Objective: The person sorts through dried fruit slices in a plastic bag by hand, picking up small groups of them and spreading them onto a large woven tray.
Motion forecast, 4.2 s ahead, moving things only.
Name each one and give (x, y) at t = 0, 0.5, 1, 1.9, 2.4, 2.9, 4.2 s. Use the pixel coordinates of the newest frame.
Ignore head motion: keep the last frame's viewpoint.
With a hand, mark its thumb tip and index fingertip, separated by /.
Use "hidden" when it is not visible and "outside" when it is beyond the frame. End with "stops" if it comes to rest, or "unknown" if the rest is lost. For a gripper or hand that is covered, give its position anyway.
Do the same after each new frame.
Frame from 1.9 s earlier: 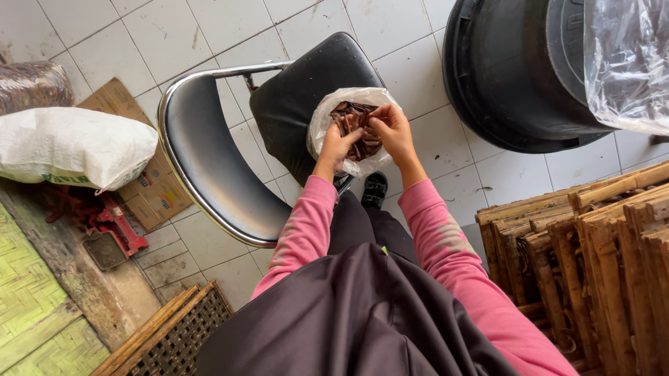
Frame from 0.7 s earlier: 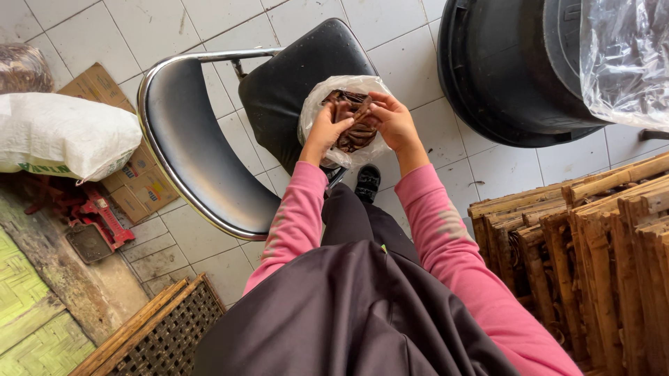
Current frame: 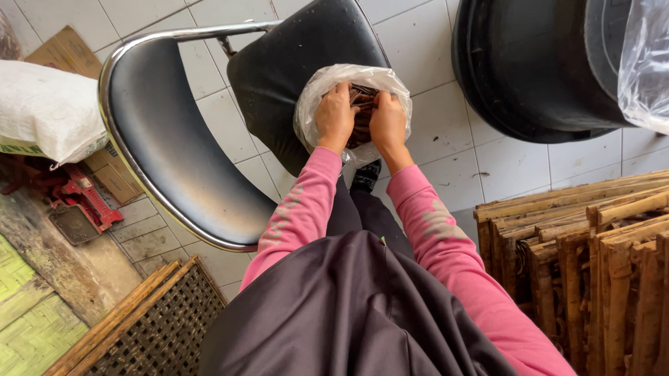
left hand: (351, 105)/(347, 86) (361, 107)/(350, 87) (361, 107)/(361, 94) (351, 113)/(343, 98) (345, 110)/(342, 101) (353, 114)/(349, 109) (362, 133)/(347, 130)
right hand: (379, 108)/(377, 101) (372, 111)/(381, 102) (373, 105)/(373, 95) (358, 107)/(364, 94) (354, 111)/(351, 102) (375, 143)/(378, 137) (388, 181)/(388, 163)

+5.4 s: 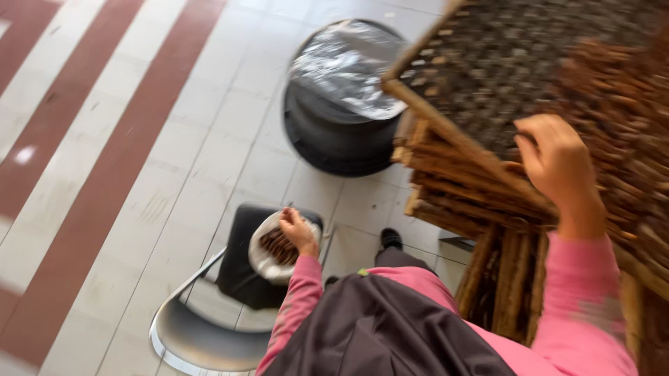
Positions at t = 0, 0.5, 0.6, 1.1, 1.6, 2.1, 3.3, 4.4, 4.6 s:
bunch of dried banana slices: hidden (552, 128) (552, 128) (552, 128) (553, 128) (546, 135) (367, 188) (253, 318) (258, 319)
left hand: (292, 206)/(292, 206) (491, 203)/(496, 179) (531, 217)/(536, 181) (536, 185)/(534, 158) (510, 157)/(505, 145) (496, 147)/(496, 137) (361, 183)/(361, 171) (258, 311)/(244, 309) (263, 313)/(249, 310)
right hand: (521, 138)/(524, 130) (612, 97)/(609, 86) (589, 111)/(586, 95) (563, 113)/(571, 99) (559, 132)/(567, 112) (544, 143)/(555, 121) (378, 183)/(374, 160) (297, 303)/(294, 290) (298, 308)/(294, 300)

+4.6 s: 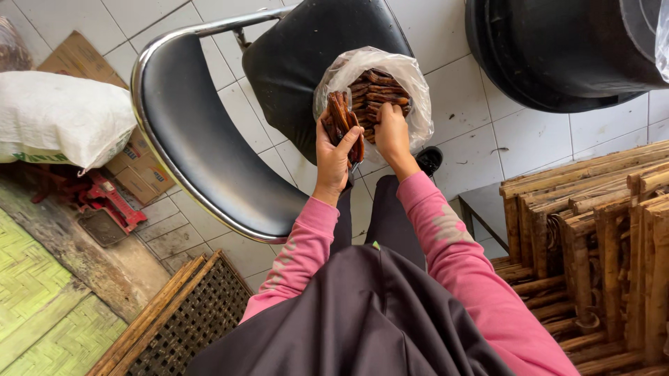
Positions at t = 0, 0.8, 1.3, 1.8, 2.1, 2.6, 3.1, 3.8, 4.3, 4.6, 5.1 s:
bunch of dried banana slices: (342, 124) (345, 114) (326, 116) (329, 117) (327, 119) (331, 114) (343, 116) (296, 115) (304, 117) (306, 117) (321, 113)
left hand: (356, 130)/(339, 107) (361, 123)/(338, 101) (345, 123)/(323, 105) (347, 125)/(325, 107) (345, 127)/(324, 108) (348, 122)/(327, 103) (351, 128)/(341, 105) (309, 119)/(296, 104) (319, 124)/(304, 107) (323, 124)/(306, 106) (337, 128)/(324, 109)
right hand: (378, 126)/(381, 116) (368, 131)/(364, 116) (385, 129)/(385, 123) (379, 134)/(378, 131) (376, 132)/(378, 131) (376, 171)/(385, 145) (354, 119)/(358, 109) (357, 122)/(358, 113) (354, 135)/(348, 128) (350, 130)/(349, 129) (335, 108)/(336, 99)

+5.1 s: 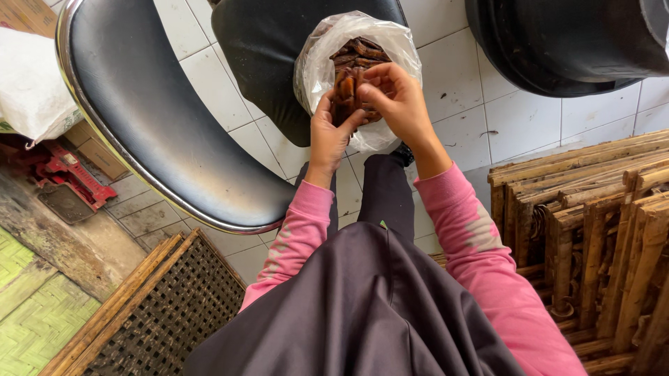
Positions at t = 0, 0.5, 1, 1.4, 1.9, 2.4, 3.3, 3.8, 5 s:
bunch of dried banana slices: (347, 92) (322, 94) (336, 96) (343, 97) (337, 97) (344, 119) (355, 153) (338, 159) (345, 124)
left hand: (362, 111)/(350, 87) (334, 99)/(320, 80) (352, 104)/(340, 83) (353, 105)/(345, 86) (344, 108)/(336, 81) (377, 155)/(377, 132) (350, 151)/(353, 148) (333, 159)/(336, 156) (350, 130)/(349, 115)
right hand: (363, 89)/(366, 79) (376, 93)/(372, 87) (373, 120)/(369, 114) (374, 95)/(374, 94) (395, 80)/(399, 73) (375, 118)/(375, 108) (381, 122)/(380, 110) (351, 103)/(348, 92) (376, 100)/(370, 99)

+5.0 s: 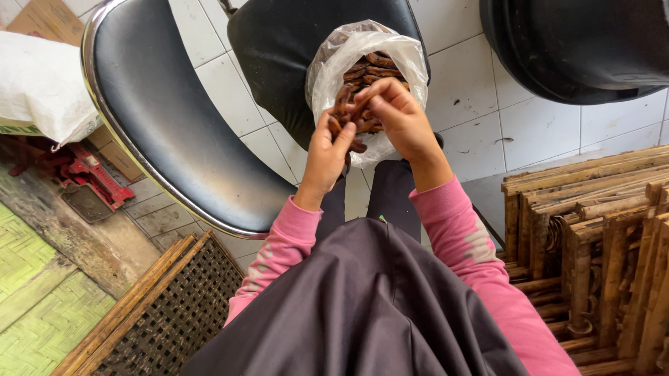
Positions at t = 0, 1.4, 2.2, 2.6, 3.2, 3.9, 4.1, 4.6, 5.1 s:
bunch of dried banana slices: (346, 117) (293, 102) (310, 98) (305, 100) (317, 89) (304, 76) (300, 72) (373, 88) hidden
left hand: (351, 123)/(350, 108) (317, 115)/(298, 86) (326, 109)/(304, 87) (315, 110)/(301, 90) (335, 100)/(323, 76) (317, 87)/(300, 67) (329, 94)/(296, 69) (385, 111)/(355, 63) (306, 100)/(303, 78)
right hand: (377, 92)/(370, 91) (344, 99)/(348, 92) (357, 109)/(351, 94) (354, 115)/(348, 108) (350, 101)/(347, 81) (331, 105)/(331, 91) (336, 103)/(337, 92) (386, 86)/(378, 78) (341, 107)/(346, 94)

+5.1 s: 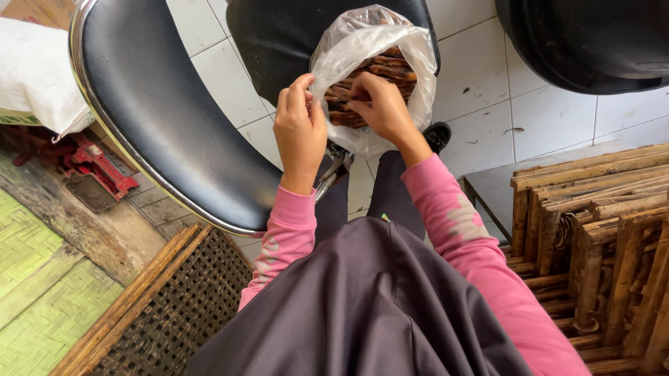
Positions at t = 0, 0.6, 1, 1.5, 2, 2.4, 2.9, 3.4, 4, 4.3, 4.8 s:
left hand: (316, 99)/(313, 76) (341, 97)/(316, 71) (430, 201)/(418, 173) outside outside outside outside outside outside outside outside
right hand: (352, 105)/(358, 92) (364, 97)/(365, 82) (483, 226)/(487, 214) outside outside outside outside outside outside outside outside

